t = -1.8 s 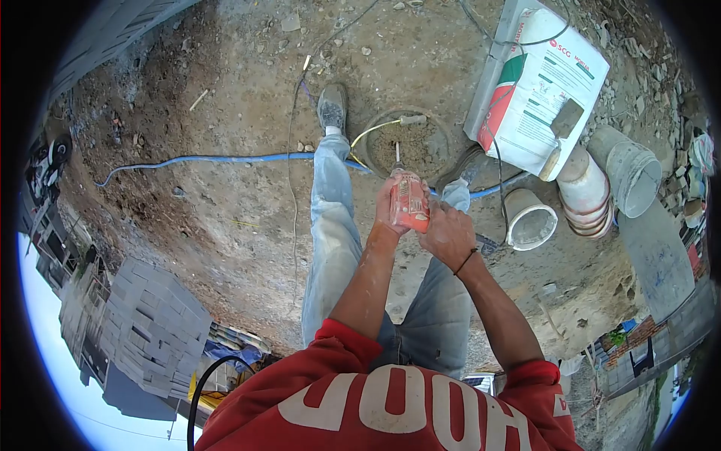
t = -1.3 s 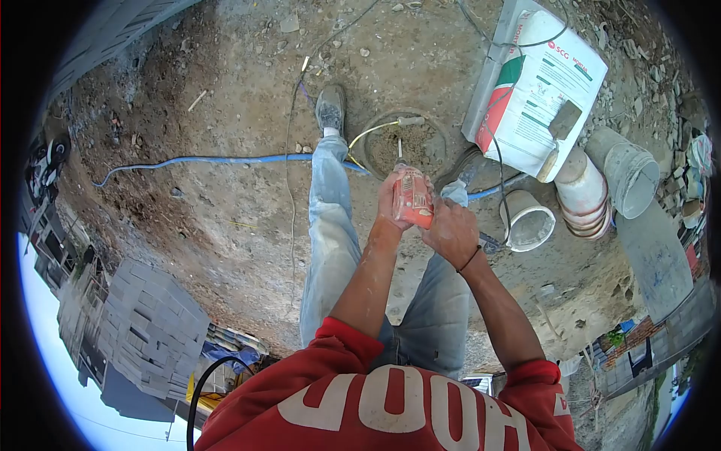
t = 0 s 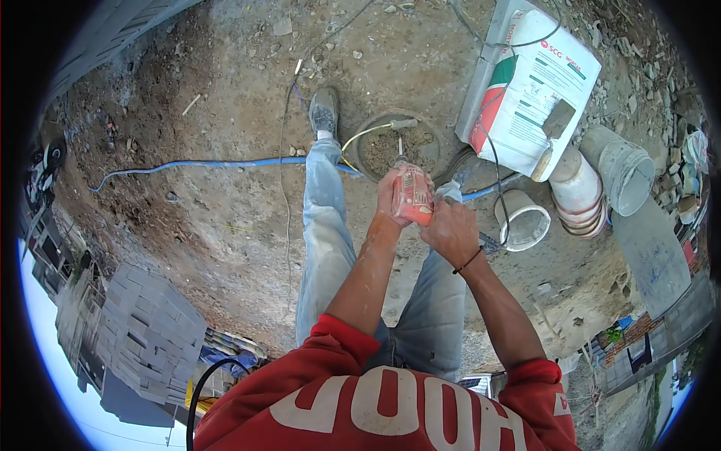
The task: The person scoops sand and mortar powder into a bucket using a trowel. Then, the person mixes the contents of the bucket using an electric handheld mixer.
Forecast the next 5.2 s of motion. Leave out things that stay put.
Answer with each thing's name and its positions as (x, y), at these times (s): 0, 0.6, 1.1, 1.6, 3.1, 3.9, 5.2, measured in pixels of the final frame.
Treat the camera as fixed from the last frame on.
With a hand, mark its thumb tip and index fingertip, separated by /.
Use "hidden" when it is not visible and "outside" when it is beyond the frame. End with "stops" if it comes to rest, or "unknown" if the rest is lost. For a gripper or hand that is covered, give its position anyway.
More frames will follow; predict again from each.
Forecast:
red electric handheld mixer: (411, 192) (422, 201) (416, 207) (411, 212) (394, 195) stops
left hand: (402, 162)/(416, 167) (414, 174)/(428, 179) (409, 181)/(421, 184) (403, 186)/(416, 189) (383, 168)/(399, 171) (383, 169)/(403, 172) (384, 172)/(405, 176)
right hand: (430, 219)/(438, 204) (439, 226)/(447, 214) (435, 231)/(443, 219) (425, 238)/(436, 223) (413, 219)/(421, 205) (419, 215)/(424, 203) (421, 222)/(424, 205)

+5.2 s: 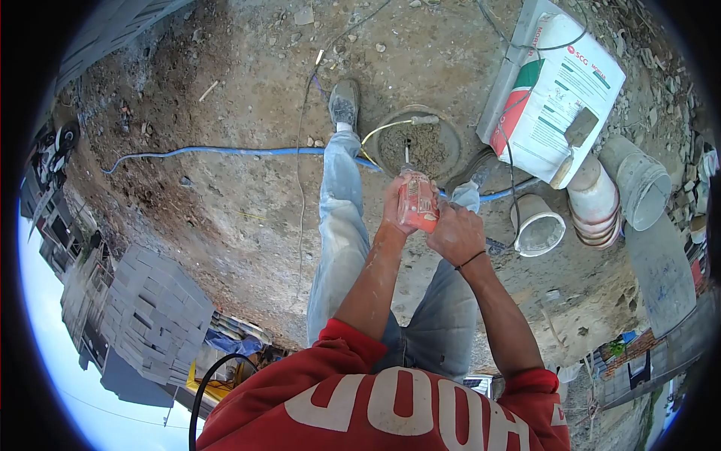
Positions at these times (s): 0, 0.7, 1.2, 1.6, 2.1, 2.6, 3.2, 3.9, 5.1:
red electric handheld mixer: (417, 200) (417, 200) (417, 201) (416, 202) (416, 204) (417, 208) (417, 214) (416, 218) (417, 224)
left hand: (405, 170)/(426, 175) (405, 171)/(426, 177) (406, 173)/(425, 179) (405, 174)/(423, 178) (407, 177)/(423, 181) (409, 179)/(419, 182) (408, 185)/(422, 188) (409, 191)/(421, 193) (410, 197)/(425, 200)
right hand: (439, 224)/(443, 207) (436, 224)/(443, 209) (435, 226)/(442, 212) (435, 228)/(442, 211) (438, 226)/(444, 216) (439, 234)/(444, 220) (436, 241)/(441, 229) (432, 247)/(438, 236) (434, 252)/(441, 238)

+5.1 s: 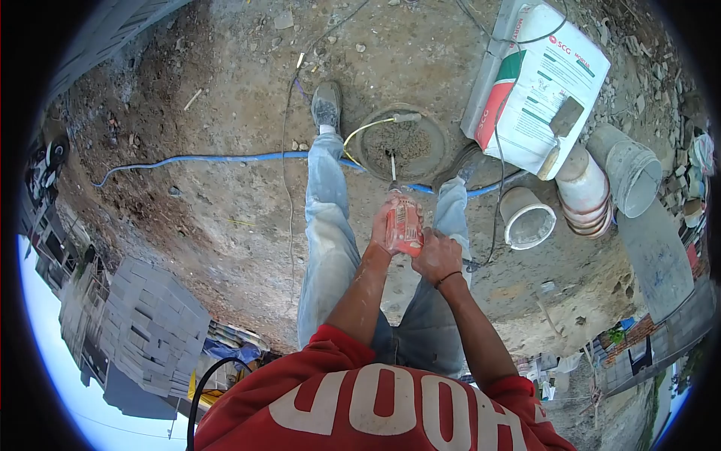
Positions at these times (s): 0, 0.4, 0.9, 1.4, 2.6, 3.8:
red electric handheld mixer: (402, 222) (410, 216) (419, 209) (419, 215) (422, 207) (414, 205)
left hand: (394, 195)/(409, 198) (400, 188)/(416, 191) (412, 182)/(425, 182) (414, 188)/(425, 189) (417, 180)/(427, 181) (412, 176)/(416, 180)
right hand: (421, 249)/(427, 235) (428, 245)/(432, 228) (429, 237)/(440, 227) (428, 241)/(439, 234) (429, 235)/(442, 226) (425, 233)/(436, 226)

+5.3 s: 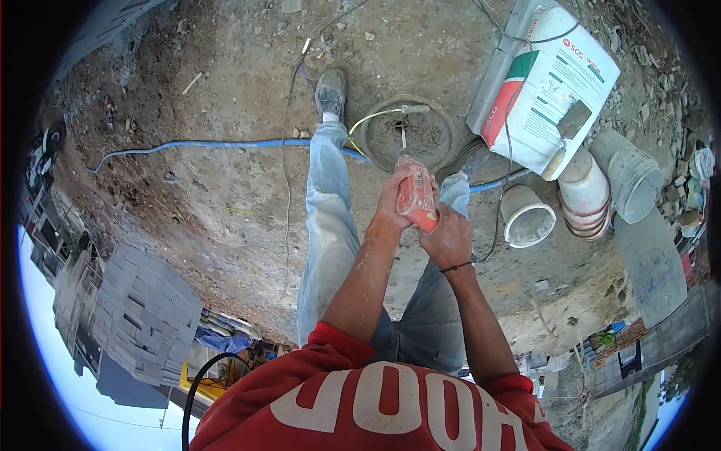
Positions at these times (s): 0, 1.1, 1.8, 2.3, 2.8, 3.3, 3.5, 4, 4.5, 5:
red electric handheld mixer: (416, 194) (428, 197) (425, 208) (408, 210) (392, 194) (409, 189) (414, 187) (428, 189) (433, 197) (435, 203)
left hand: (411, 164)/(427, 168) (427, 170)/(433, 171) (425, 182)/(432, 185) (406, 184)/(417, 187) (390, 161)/(399, 167) (402, 154)/(412, 159) (410, 152)/(417, 157) (427, 156)/(430, 161) (433, 165)/(437, 170) (436, 174)/(439, 179)
right hand: (427, 221)/(436, 210) (435, 224)/(444, 218) (430, 234)/(440, 231) (416, 238)/(427, 230) (401, 224)/(414, 212) (419, 216)/(428, 208) (422, 215)/(432, 205) (434, 215)/(444, 212) (437, 223)/(446, 219) (437, 229)/(447, 227)

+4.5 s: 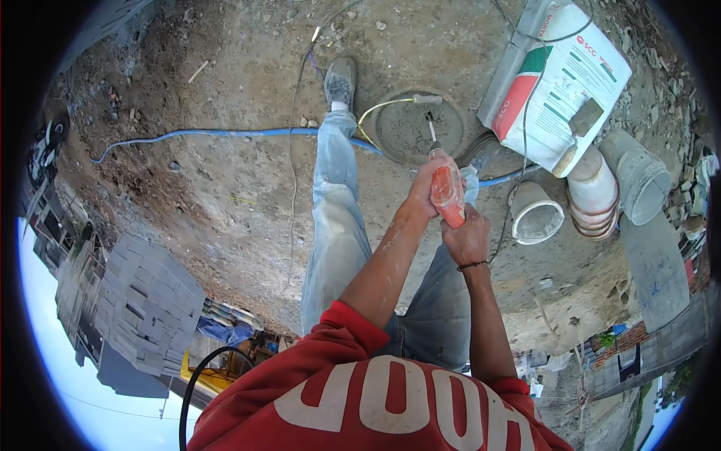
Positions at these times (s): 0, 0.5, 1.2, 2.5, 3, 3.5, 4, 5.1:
red electric handheld mixer: (445, 188) (447, 196) (436, 203) (425, 183) (429, 187) (430, 186) (423, 188) (414, 189)
left hand: (446, 156)/(450, 161) (449, 165)/(452, 171) (434, 172)/(439, 176) (421, 151)/(432, 157) (424, 152)/(429, 157) (428, 154)/(433, 159) (414, 154)/(425, 156) (402, 156)/(418, 160)
right hand: (449, 215)/(458, 212) (449, 222)/(458, 220) (442, 229)/(453, 225) (436, 217)/(447, 208) (438, 215)/(447, 208) (438, 216)/(449, 210) (432, 215)/(444, 208) (427, 220)/(437, 208)

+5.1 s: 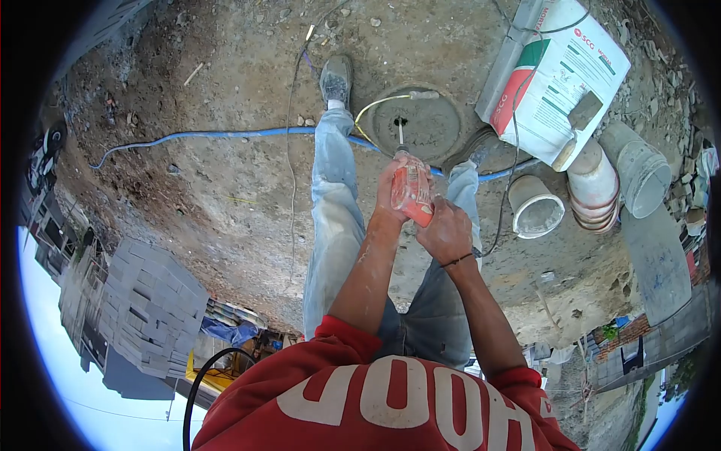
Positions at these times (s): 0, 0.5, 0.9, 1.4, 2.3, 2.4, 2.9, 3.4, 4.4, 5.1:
left hand: (399, 155)/(415, 158) (399, 153)/(416, 155) (403, 155)/(422, 154) (420, 209)/(414, 187) (421, 231)/(408, 214) (420, 227)/(406, 209) (414, 226)/(404, 205) (414, 226)/(405, 210) (431, 223)/(411, 192) (429, 158)/(434, 162)
right hand: (426, 218)/(435, 206) (428, 217)/(436, 202) (421, 217)/(433, 204) (437, 166)/(437, 172) (394, 130)/(398, 141) (392, 132)/(395, 141) (387, 145)/(392, 144) (385, 147)/(389, 146) (436, 157)/(414, 164) (430, 222)/(439, 212)

